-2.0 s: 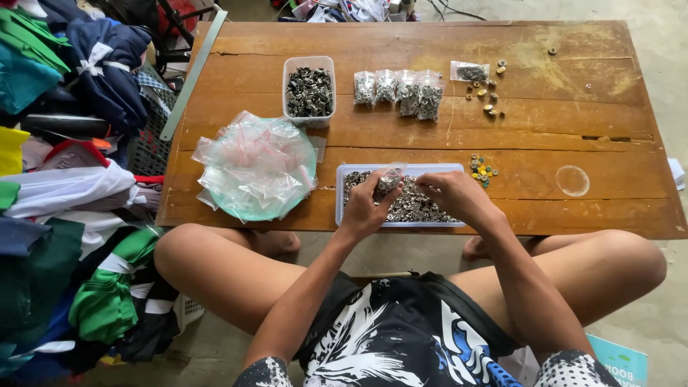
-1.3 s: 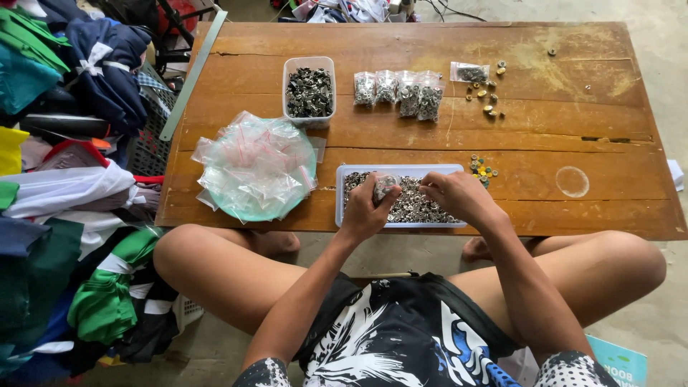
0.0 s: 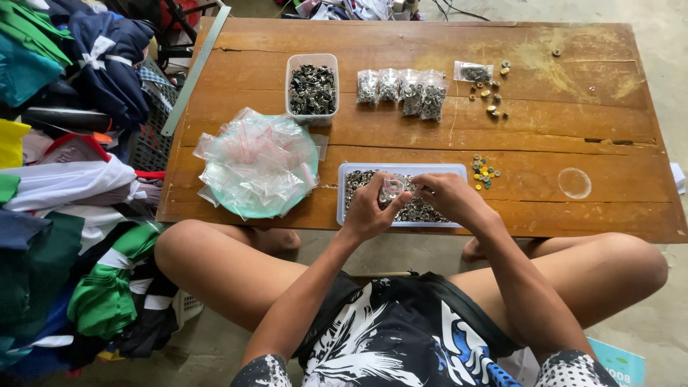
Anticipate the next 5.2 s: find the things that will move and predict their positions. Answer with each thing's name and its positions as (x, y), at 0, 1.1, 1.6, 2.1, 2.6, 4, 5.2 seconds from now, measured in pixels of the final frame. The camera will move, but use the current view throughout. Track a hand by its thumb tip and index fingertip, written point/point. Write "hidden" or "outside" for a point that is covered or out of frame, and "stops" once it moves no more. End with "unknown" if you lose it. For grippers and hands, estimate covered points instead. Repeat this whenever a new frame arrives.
small clear zip bag of metal snaps: (391, 188) (392, 191) (393, 191) (393, 190) (391, 192) (399, 196) (399, 201)
left hand: (412, 194)/(398, 186) (412, 195)/(399, 188) (413, 195)/(400, 189) (412, 194)/(401, 190) (410, 197)/(397, 193) (414, 203)/(405, 197) (422, 206)/(409, 201)

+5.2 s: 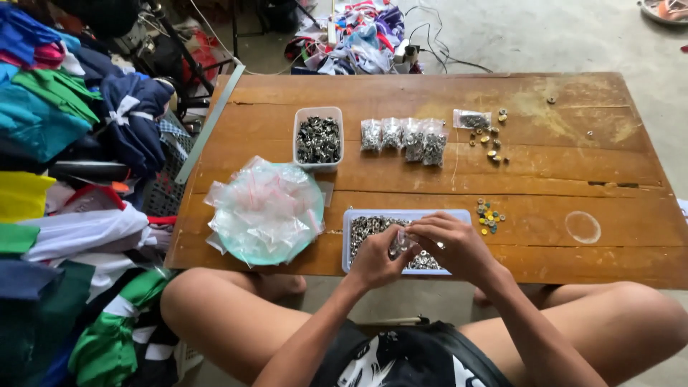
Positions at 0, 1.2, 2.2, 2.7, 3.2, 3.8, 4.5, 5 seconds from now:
small clear zip bag of metal snaps: (400, 243) (390, 239) (382, 236) (386, 234) stops
left hand: (423, 249)/(410, 243) (409, 239)/(398, 241) (401, 229)/(394, 245) (407, 230)/(393, 241) (405, 229)/(397, 242) (409, 231)/(399, 241) stops
right hand: (413, 235)/(404, 232) (413, 245)/(412, 242) (424, 242)/(421, 236) (412, 247)/(413, 233) (415, 246)/(409, 239) (408, 244)/(412, 242) (404, 246)/(418, 250) (406, 234)/(417, 238)

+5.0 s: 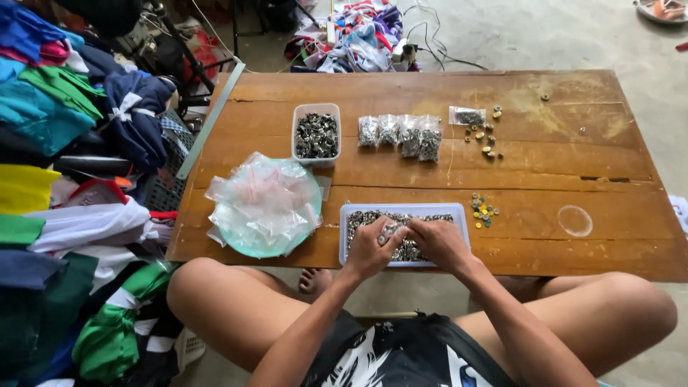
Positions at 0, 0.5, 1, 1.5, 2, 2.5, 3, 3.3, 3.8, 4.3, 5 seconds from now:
left hand: (409, 231)/(395, 239) (405, 227)/(396, 238) (403, 226)/(393, 239) (405, 231)/(392, 242) (410, 245)/(401, 246) (405, 250)/(395, 242) (406, 243)/(388, 247) (402, 233)/(387, 239) (413, 252)/(390, 248) stops
right hand: (406, 231)/(417, 235) (416, 240)/(416, 227) (413, 243)/(415, 227) (418, 250)/(412, 236) (409, 237)/(422, 241) (420, 233)/(413, 226) (421, 233)/(411, 227) (417, 236)/(408, 232) (418, 242)/(416, 237) (428, 241)/(422, 236) (406, 239)/(397, 231)

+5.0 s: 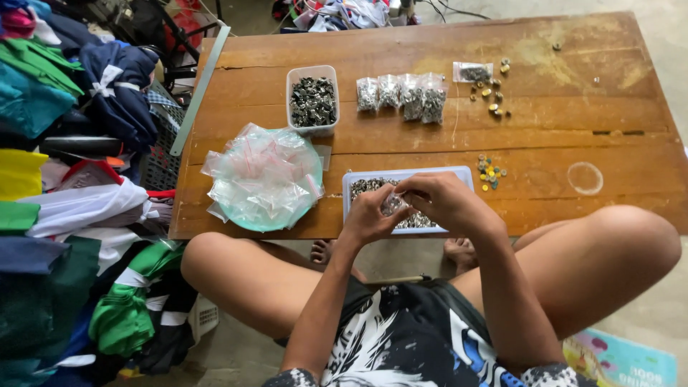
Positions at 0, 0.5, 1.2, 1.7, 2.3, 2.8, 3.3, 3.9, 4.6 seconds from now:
small clear zip bag of metal snaps: (392, 204) (389, 206) (391, 196) (390, 196) (385, 196) (384, 198) (386, 200) (390, 203) (372, 134)
left hand: (416, 211)/(397, 201) (410, 210)/(399, 197) (403, 204)/(398, 187) (402, 207)/(396, 197) (399, 200)/(390, 202) (397, 202)/(390, 200) (396, 198)/(396, 199) (392, 191)/(399, 188) (352, 163)/(344, 145)
right hand: (406, 201)/(396, 194) (403, 196)/(390, 189) (403, 197)/(393, 185) (404, 197)/(394, 184) (402, 198)/(395, 186) (403, 198)/(393, 192) (402, 197)/(393, 187) (400, 194)/(396, 182) (381, 132)/(376, 129)

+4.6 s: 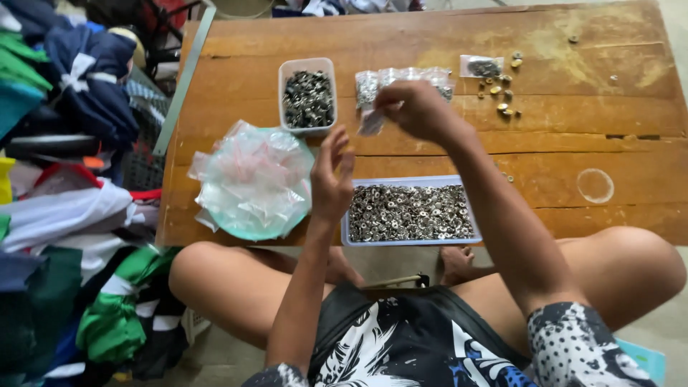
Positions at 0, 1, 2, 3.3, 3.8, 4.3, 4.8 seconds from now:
small clear zip bag of metal snaps: (372, 118) (389, 96) (400, 97) stops
small clear zip bag: hidden hidden hidden hidden hidden (299, 169) (393, 202)
left hand: (351, 151)/(342, 130) (341, 196)/(343, 181) (388, 241)/(345, 178) (328, 204)/(321, 220) (279, 165)/(270, 163) (315, 164)/(312, 167) (398, 203)/(393, 208)
right hand: (382, 116)/(376, 113) (398, 97)/(394, 66) (437, 203)/(435, 186) (432, 202)/(431, 196) (432, 203)/(429, 199) (433, 205)/(430, 200) (418, 213)/(405, 196)

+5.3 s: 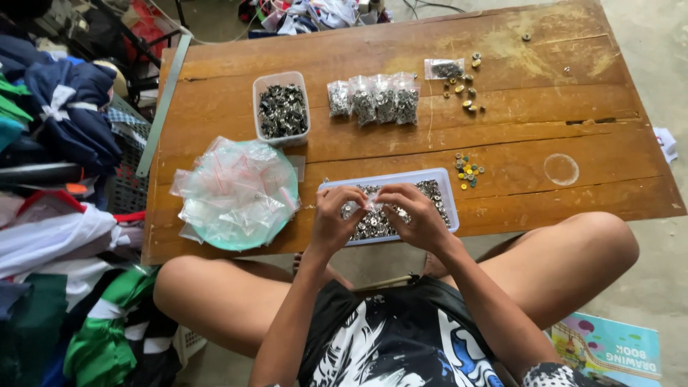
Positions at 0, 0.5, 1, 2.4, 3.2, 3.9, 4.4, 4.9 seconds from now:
small clear zip bag: (364, 203) (367, 210) (372, 211) (375, 206) (378, 206) (368, 200) stops
left hand: (370, 206)/(364, 207) (381, 217)/(379, 205) (386, 228)/(382, 195) (385, 215)/(381, 187) (384, 219)/(384, 191) (381, 207)/(377, 183) stops
right hand: (383, 208)/(373, 202) (384, 214)/(380, 213) (391, 213)/(377, 215) (380, 224)/(369, 206) (375, 224)/(384, 222) (396, 192)/(390, 175) (378, 205)/(382, 183) (371, 226)/(374, 208)

